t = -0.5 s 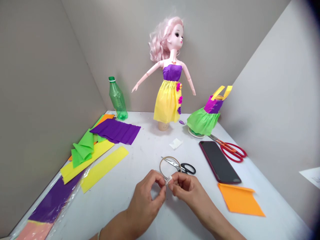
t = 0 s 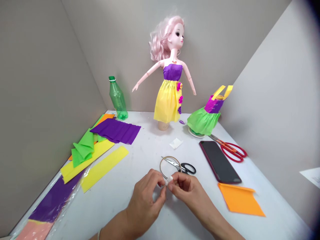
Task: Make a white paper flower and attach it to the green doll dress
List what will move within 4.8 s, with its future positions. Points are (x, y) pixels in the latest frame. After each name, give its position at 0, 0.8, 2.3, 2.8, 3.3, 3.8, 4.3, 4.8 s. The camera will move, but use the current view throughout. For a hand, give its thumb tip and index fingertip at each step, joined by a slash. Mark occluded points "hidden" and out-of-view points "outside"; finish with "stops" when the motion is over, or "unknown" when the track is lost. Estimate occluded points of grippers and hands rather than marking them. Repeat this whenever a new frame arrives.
left hand: (161, 187)/(164, 190) (168, 185)/(164, 187) (168, 183)/(162, 182) (168, 183)/(164, 187) (165, 185)/(163, 190) (168, 183)/(163, 186) (170, 184)/(164, 188) (165, 184)/(164, 188)
right hand: (166, 184)/(170, 189) (168, 185)/(172, 189) (168, 184)/(171, 190) (169, 185)/(170, 190) (168, 185)/(169, 192) (167, 184)/(168, 188) (170, 179)/(168, 186) (168, 180)/(170, 187)

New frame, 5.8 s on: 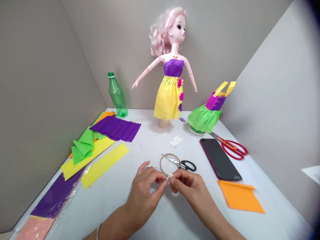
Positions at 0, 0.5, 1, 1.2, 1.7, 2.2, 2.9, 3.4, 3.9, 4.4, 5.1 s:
left hand: (164, 181)/(166, 184) (164, 180)/(166, 183) (164, 179)/(167, 184) (163, 178)/(167, 182) (163, 179)/(167, 182) (164, 179)/(169, 181) (164, 179)/(169, 181) (164, 179)/(167, 180) (162, 178)/(168, 179) stops
right hand: (169, 177)/(171, 187) (169, 176)/(170, 186) (168, 176)/(170, 186) (169, 176)/(171, 186) (168, 175)/(169, 185) (170, 175)/(170, 185) (168, 175)/(170, 185) (169, 176)/(168, 184) (167, 175)/(167, 181) stops

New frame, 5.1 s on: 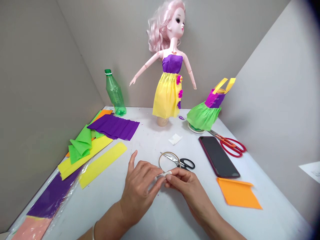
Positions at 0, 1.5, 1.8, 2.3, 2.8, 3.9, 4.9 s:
left hand: (162, 175)/(164, 176) (161, 175)/(165, 176) (161, 175)/(165, 177) (161, 175)/(164, 177) (161, 176)/(163, 179) (159, 177)/(158, 181) (165, 179)/(162, 177)

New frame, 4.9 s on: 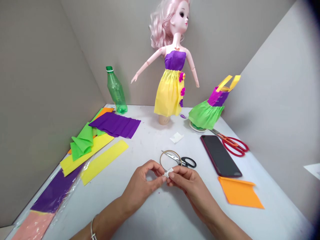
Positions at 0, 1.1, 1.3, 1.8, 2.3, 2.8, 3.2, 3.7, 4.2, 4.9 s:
left hand: (166, 177)/(163, 175) (163, 172)/(162, 177) (163, 173)/(162, 177) (165, 177)/(162, 176) (167, 174)/(168, 180) (166, 174)/(164, 181) (167, 173)/(165, 183) (165, 171)/(162, 181) (165, 173)/(161, 182) (164, 171)/(159, 180)
right hand: (169, 172)/(168, 179) (168, 174)/(167, 179) (169, 175)/(167, 179) (175, 168)/(175, 172) (170, 173)/(170, 180) (167, 179)/(165, 169) (168, 176)/(165, 177) (171, 172)/(167, 169) (169, 173)/(165, 169) (176, 177)/(170, 175)

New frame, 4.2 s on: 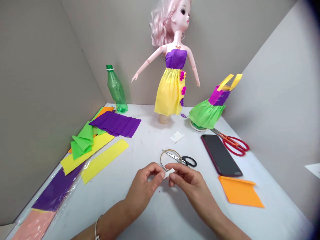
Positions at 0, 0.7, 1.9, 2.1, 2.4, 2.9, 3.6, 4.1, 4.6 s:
small white strip of tape: (169, 173) (166, 175) (167, 176) (166, 176) (167, 178) (169, 180) (169, 175) (169, 169) (174, 163)
left hand: (165, 172)/(162, 181) (164, 170)/(160, 179) (167, 176)/(163, 179) (166, 177)/(163, 181) (166, 179)/(166, 184) (169, 178)/(166, 184) (165, 173)/(165, 181) (154, 159)/(158, 158) (154, 170)/(158, 162)
right hand: (170, 172)/(165, 168) (177, 176)/(171, 174) (174, 180)/(170, 182) (172, 182)/(169, 181) (171, 182)/(170, 183) (170, 178)/(171, 181) (174, 167)/(169, 172) (175, 167)/(174, 168) (180, 159)/(178, 160)

